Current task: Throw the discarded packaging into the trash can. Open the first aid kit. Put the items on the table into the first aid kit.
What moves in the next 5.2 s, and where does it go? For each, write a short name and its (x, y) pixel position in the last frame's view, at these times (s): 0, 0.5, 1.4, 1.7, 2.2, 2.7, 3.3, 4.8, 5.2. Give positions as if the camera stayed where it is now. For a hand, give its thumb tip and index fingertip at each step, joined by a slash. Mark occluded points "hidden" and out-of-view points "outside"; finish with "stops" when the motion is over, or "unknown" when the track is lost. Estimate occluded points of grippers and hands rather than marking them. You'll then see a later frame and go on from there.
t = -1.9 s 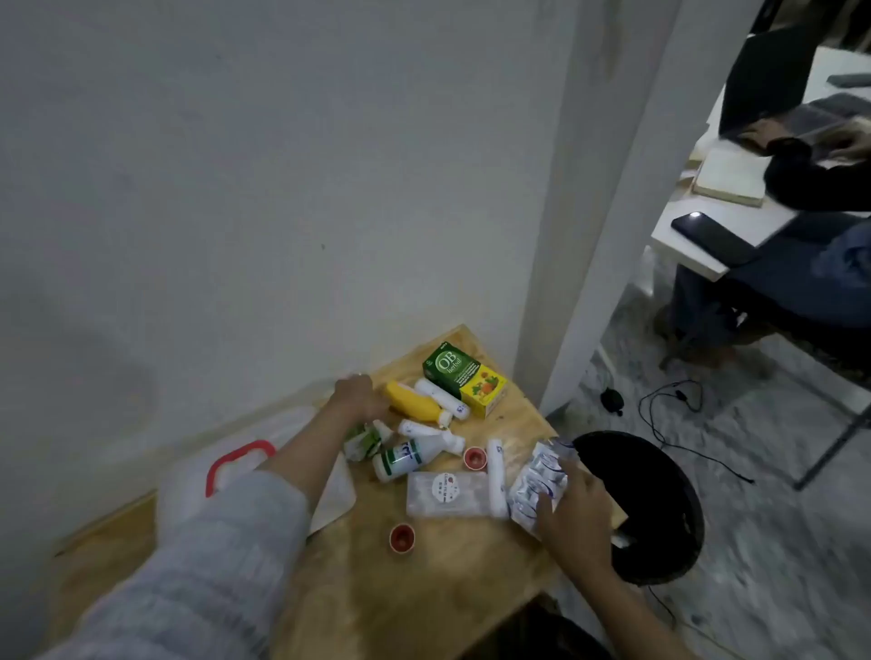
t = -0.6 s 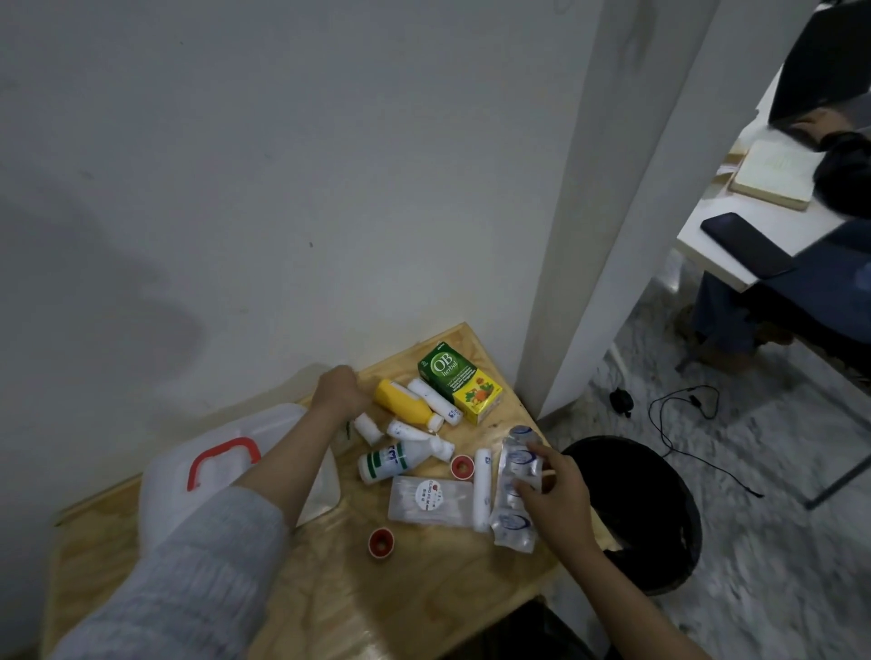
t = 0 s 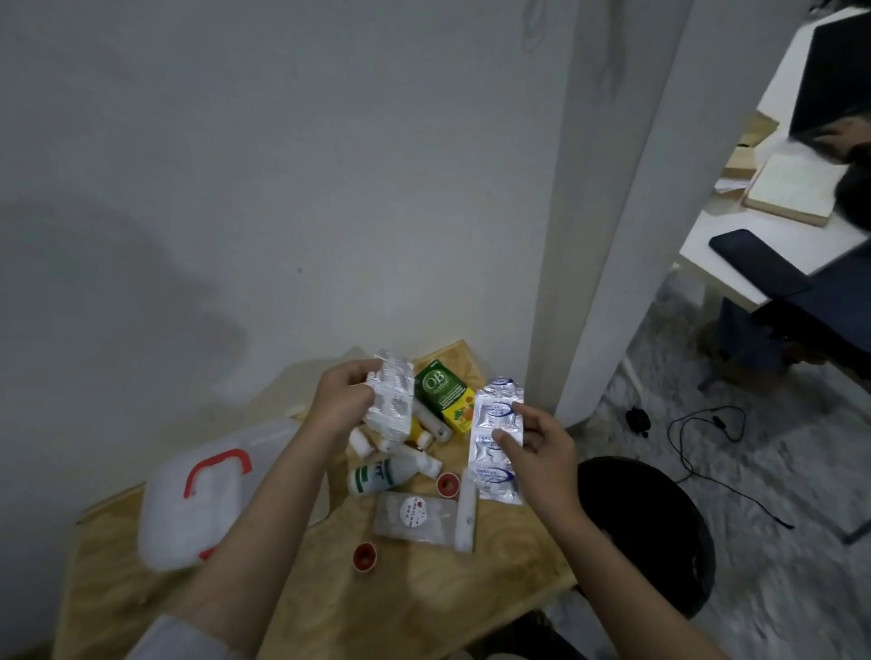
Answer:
silver foil pack with blue print: (497, 441) (675, 485) (667, 548) hidden hidden hidden hidden hidden hidden
silver blister pack: (391, 397) (602, 451) hidden hidden hidden hidden hidden hidden hidden
first aid kit's clear lid with red handle: (222, 491) (222, 491) (222, 491) (222, 491) (222, 491) (235, 483) (224, 494) (186, 426) (186, 426)
left hand: (367, 400)/(385, 368) (597, 453)/(602, 423) (519, 470)/(526, 451) (334, 492)/(334, 473) (174, 568)/(136, 536) (204, 560)/(149, 539) (217, 559)/(123, 554) (218, 552)/(154, 528) (202, 546)/(162, 530)
right hand: (496, 435)/(508, 408) (671, 496)/(673, 476) (587, 486)/(593, 466) (410, 483)/(408, 459) (244, 548)/(224, 538) (253, 549)/(242, 537) (244, 551)/(245, 527) (436, 423)/(435, 399) (451, 425)/(453, 402)

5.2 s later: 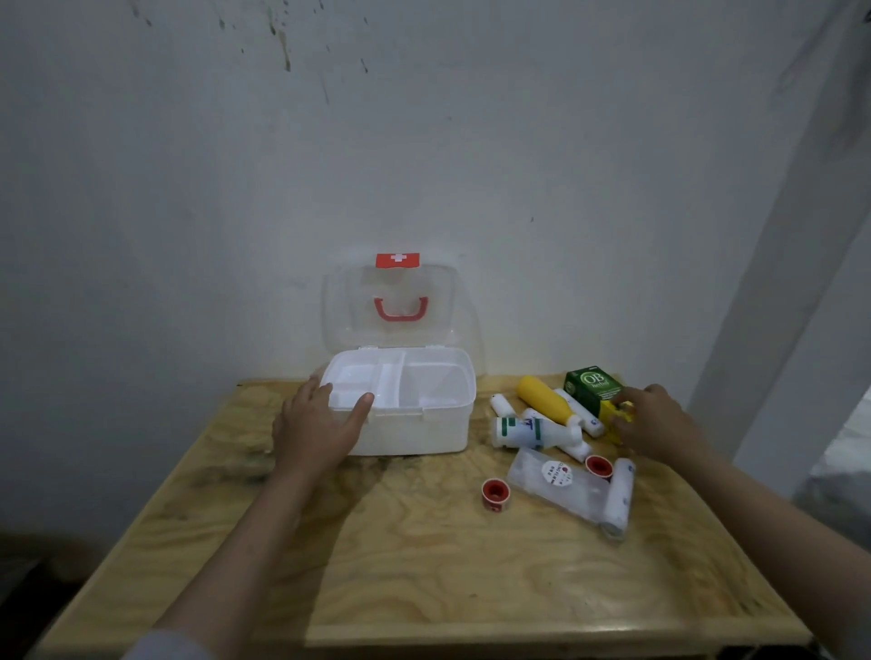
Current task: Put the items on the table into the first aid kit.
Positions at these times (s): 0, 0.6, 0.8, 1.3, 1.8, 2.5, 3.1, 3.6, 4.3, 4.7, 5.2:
green and yellow medicine box: (602, 396) (546, 337) (490, 341) (426, 386) (422, 392) (411, 394) stops
clear plastic case with round sticker: (558, 484) (558, 484) (558, 484) (558, 484) (558, 484) (558, 484) (558, 484) (555, 486) (535, 386) (442, 371) (420, 380)
left hand: (366, 394)/(329, 382) (370, 395)/(329, 368) stops
right hand: (610, 416)/(613, 400) (569, 355)/(563, 338) (514, 343)/(504, 331) (426, 374)/(421, 371) (431, 400)/(438, 381) (472, 381)/(462, 357) (580, 522)/(588, 471) (564, 519)/(584, 474) (552, 414)/(570, 369) (451, 377)/(462, 347) (407, 393)/(417, 369)

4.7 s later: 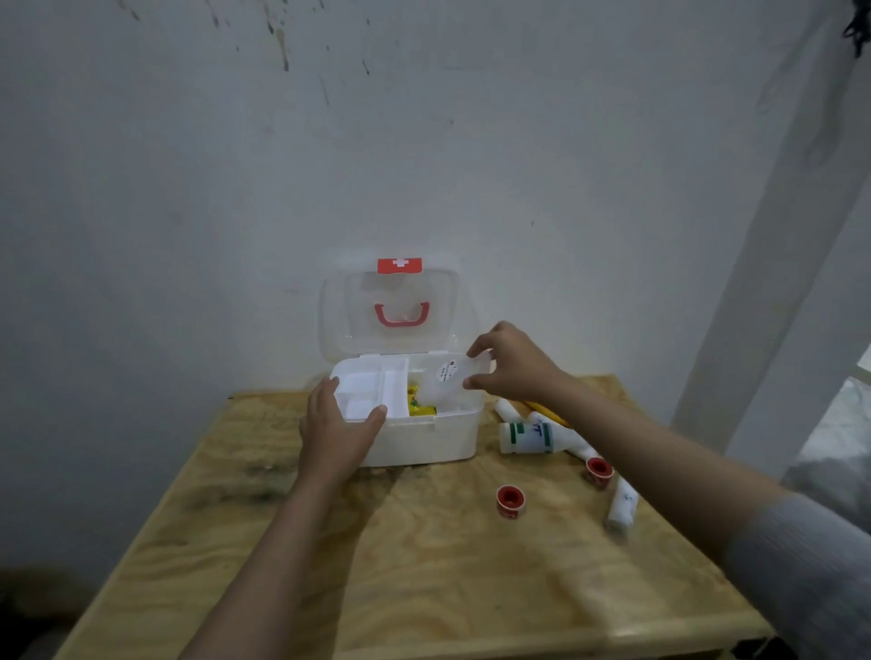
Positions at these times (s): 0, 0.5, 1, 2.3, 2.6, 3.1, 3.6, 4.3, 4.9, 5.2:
clear plastic case with round sticker: (450, 377) (424, 386) (451, 395) (451, 395) (451, 395) hidden hidden hidden hidden hidden
yellow bottle with white cap: (547, 412) (547, 412) hidden (543, 391) (519, 347) (424, 400) stops
white bottle with green label: (538, 437) (538, 437) (538, 437) (538, 437) (538, 437) (538, 437) (538, 437) (538, 439) (520, 378) (468, 372)
right hand: (461, 383)/(469, 351) (413, 400)/(420, 376) (458, 361)/(445, 349) (567, 392)/(575, 391) (555, 342)/(556, 334) (425, 385)/(420, 369) (463, 384)/(450, 363) (577, 447)/(565, 431) (543, 360)/(541, 340) (483, 351)/(483, 330)

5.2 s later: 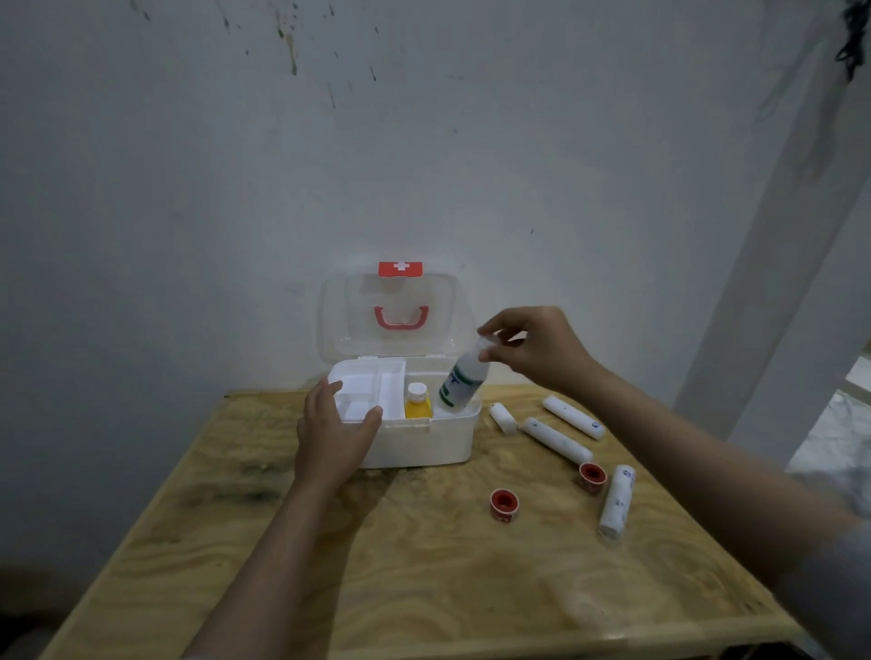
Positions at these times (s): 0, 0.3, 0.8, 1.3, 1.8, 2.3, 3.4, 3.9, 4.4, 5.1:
white bottle with green label: (465, 376) (454, 404) stops
long white gauze roll: (557, 440) (557, 440) (557, 440) (556, 437) (551, 428) (533, 360) (458, 369) (432, 380) stops
long white gauze roll: (574, 416) (574, 416) (574, 416) (574, 416) (562, 411) (535, 343) (466, 359) (454, 370) stops
long white gauze roll: (616, 499) (616, 499) (616, 499) (616, 499) (616, 499) (616, 499) (616, 499) (616, 499) (616, 499) (616, 467)
right hand: (481, 355)/(482, 335) (451, 395)/(452, 377) (537, 400)/(538, 387) (573, 452)/(572, 436) (564, 443)/(568, 431) (551, 377)/(554, 359) (466, 368)/(448, 365) (489, 370)/(476, 361) (606, 462)/(610, 458) (613, 495)/(618, 496)

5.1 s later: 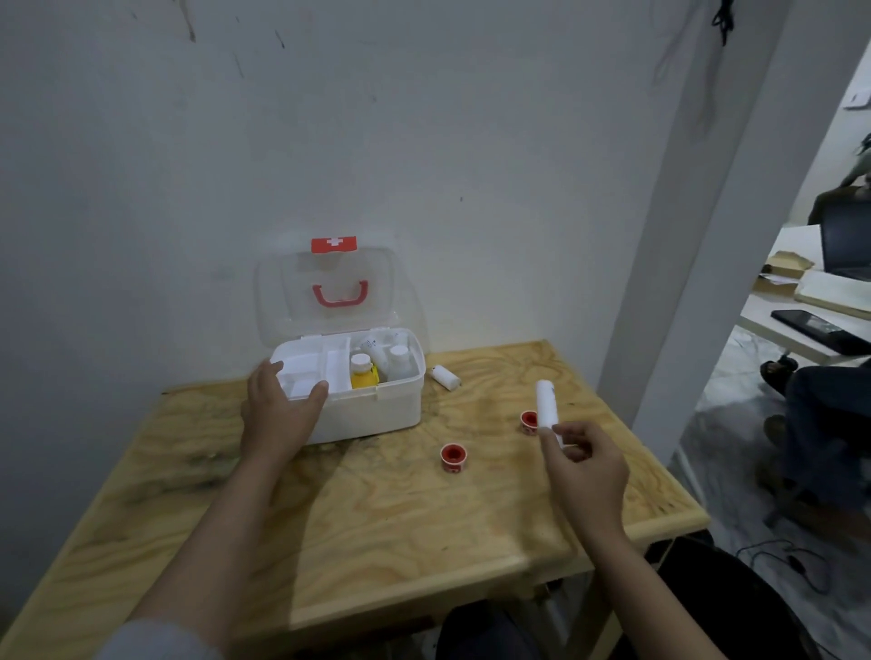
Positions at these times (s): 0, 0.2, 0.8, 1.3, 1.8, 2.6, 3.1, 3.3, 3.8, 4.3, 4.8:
long white gauze roll: (547, 408) (455, 361) (382, 365) (329, 367) stops
red and white tape roll: (529, 422) (529, 422) (529, 422) (529, 422) (529, 426) (473, 448) (335, 324) (315, 343) (308, 354) stops
red and white tape roll: (453, 457) (453, 457) (453, 457) (453, 457) (453, 457) (446, 451) (308, 333) (294, 352) (287, 365) stops
short white gauze roll: (445, 377) (445, 377) (445, 377) (445, 377) (445, 377) (445, 377) (445, 377) (445, 377) (445, 377) (443, 375) (431, 321)
left hand: (322, 383)/(279, 363) (324, 380)/(277, 361) (307, 384)/(278, 363) stops
right hand: (546, 433)/(550, 433) (468, 390)/(472, 393) (328, 356)/(339, 354) (442, 361)/(445, 362) (517, 433)/(517, 427) (452, 465)/(447, 454) (310, 338)/(311, 324) (290, 359)/(297, 349) (322, 331)/(312, 322) (451, 378)/(452, 372) (435, 327)/(443, 326)

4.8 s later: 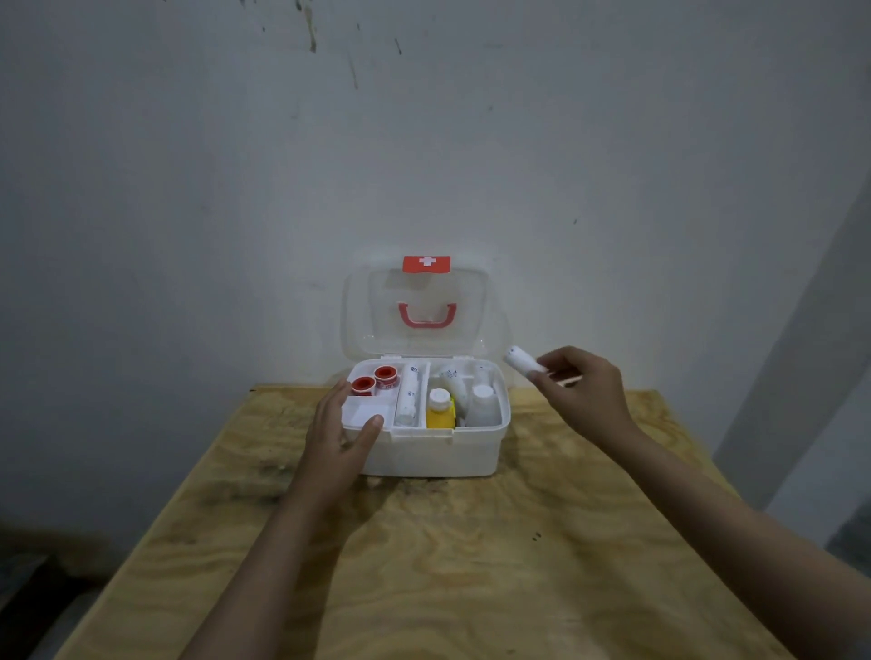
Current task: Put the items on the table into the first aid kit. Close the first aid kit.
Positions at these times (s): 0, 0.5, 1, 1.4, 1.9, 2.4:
first aid kit's clear lid with red handle: (421, 310) (421, 310) (421, 310) (416, 310) (419, 368) (424, 393)
short white gauze roll: (524, 362) (379, 393) (367, 414) (367, 414) (367, 414) hidden
left hand: (381, 414)/(351, 375) (382, 414)/(352, 374) (380, 415)/(349, 373) (381, 415)/(350, 374) (393, 433)/(311, 374) (419, 436)/(389, 375)
right hand: (528, 370)/(537, 369) (392, 387)/(388, 374) (408, 315)/(417, 284) (428, 279)/(431, 253) (432, 408)/(430, 373) (435, 431)/(443, 369)

